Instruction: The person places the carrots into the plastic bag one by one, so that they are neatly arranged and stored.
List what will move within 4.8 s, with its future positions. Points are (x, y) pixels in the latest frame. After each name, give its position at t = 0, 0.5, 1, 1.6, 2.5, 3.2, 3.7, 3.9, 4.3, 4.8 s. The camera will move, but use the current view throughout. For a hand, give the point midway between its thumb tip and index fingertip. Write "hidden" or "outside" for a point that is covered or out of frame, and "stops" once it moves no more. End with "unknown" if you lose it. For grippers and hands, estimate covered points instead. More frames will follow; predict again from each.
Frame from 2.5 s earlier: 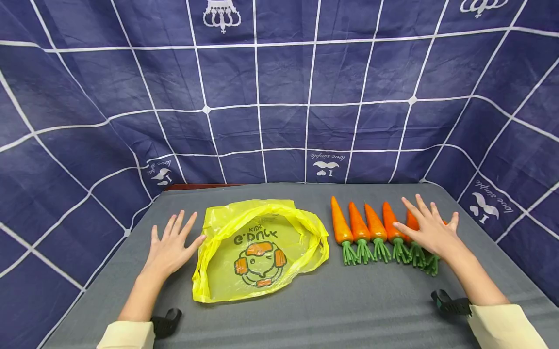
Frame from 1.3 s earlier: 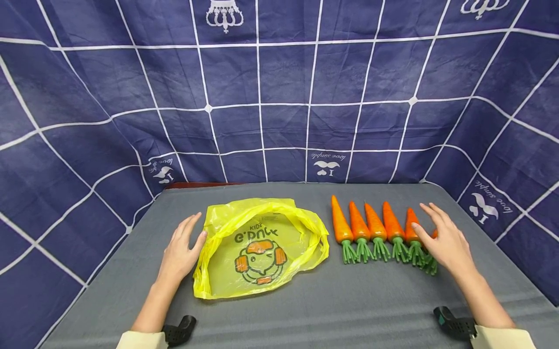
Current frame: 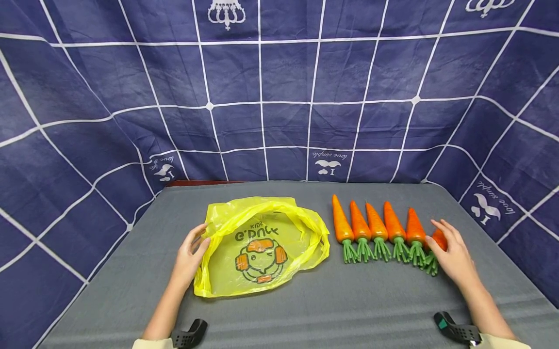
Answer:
orange toy carrot: (438, 240) (439, 242) (439, 242) (438, 242) (445, 242) (450, 245) (443, 238) (437, 236) (419, 236) (403, 237)
left hand: (201, 233) (206, 237) stops
right hand: (434, 229) (437, 235) (436, 238) (434, 242) (441, 239) (445, 242) (439, 234) (433, 231) (414, 233) (396, 235)

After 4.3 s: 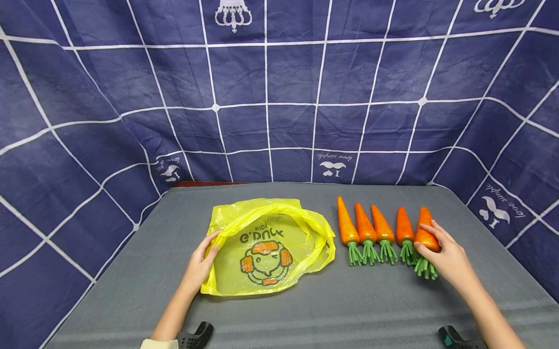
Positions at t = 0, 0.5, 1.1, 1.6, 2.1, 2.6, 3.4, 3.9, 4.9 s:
orange toy carrot: (426, 239) (410, 240) (389, 243) (365, 246) (342, 253) (319, 263) (289, 269) (269, 266) (242, 257)
right hand: (421, 236) (402, 238) (379, 244) (355, 248) (331, 257) (306, 267) (276, 276) (256, 272) (227, 262)

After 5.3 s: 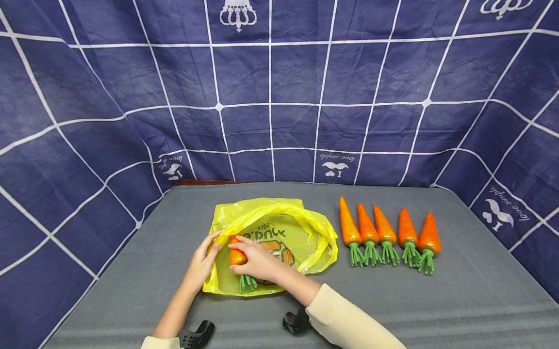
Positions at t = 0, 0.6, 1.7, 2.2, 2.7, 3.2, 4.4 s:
orange toy carrot: (238, 256) (228, 256) (225, 260) stops
right hand: (223, 260) (215, 257) (217, 255) (222, 254) (232, 250) (250, 243) (306, 239)

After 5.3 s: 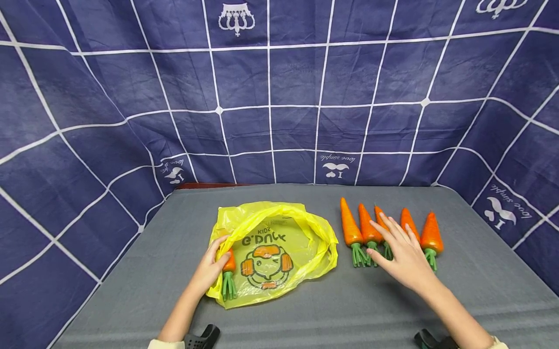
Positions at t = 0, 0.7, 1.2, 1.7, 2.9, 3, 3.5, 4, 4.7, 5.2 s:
orange toy carrot: (431, 240) (431, 240) (431, 240) (430, 240) (439, 246) (439, 245) (426, 241) (414, 241) (388, 249) (366, 257)
right hand: (368, 238) (414, 231) (425, 233) (424, 240) (432, 245) (432, 245) (420, 239) (409, 240) (379, 250) (357, 256)

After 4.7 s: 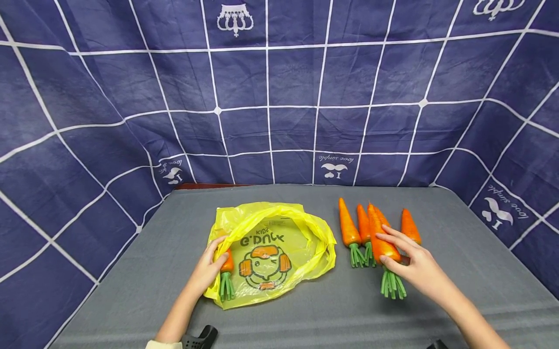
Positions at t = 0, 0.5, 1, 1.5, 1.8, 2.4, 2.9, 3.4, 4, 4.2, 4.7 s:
orange toy carrot: (385, 249) (364, 257) (341, 261) (321, 269) (311, 273) (290, 274) (274, 268) (258, 261) (244, 258) stops
right hand: (377, 250) (355, 256) (330, 264) (310, 273) (300, 276) (281, 280) (262, 273) (245, 267) (230, 261) (228, 260) (228, 256)

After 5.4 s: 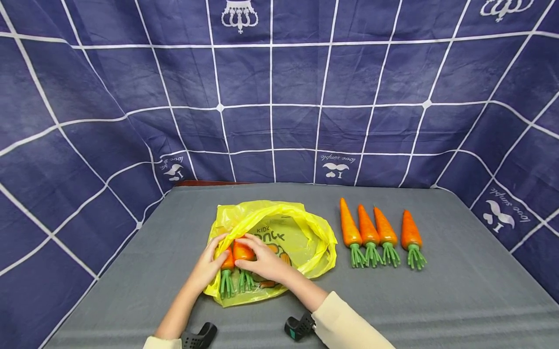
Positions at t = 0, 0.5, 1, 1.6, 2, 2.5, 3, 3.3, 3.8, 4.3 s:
right hand: (230, 253) (238, 247) (243, 245) (257, 244) (271, 246) (293, 243) (320, 240) (336, 238) (362, 236) (390, 231)

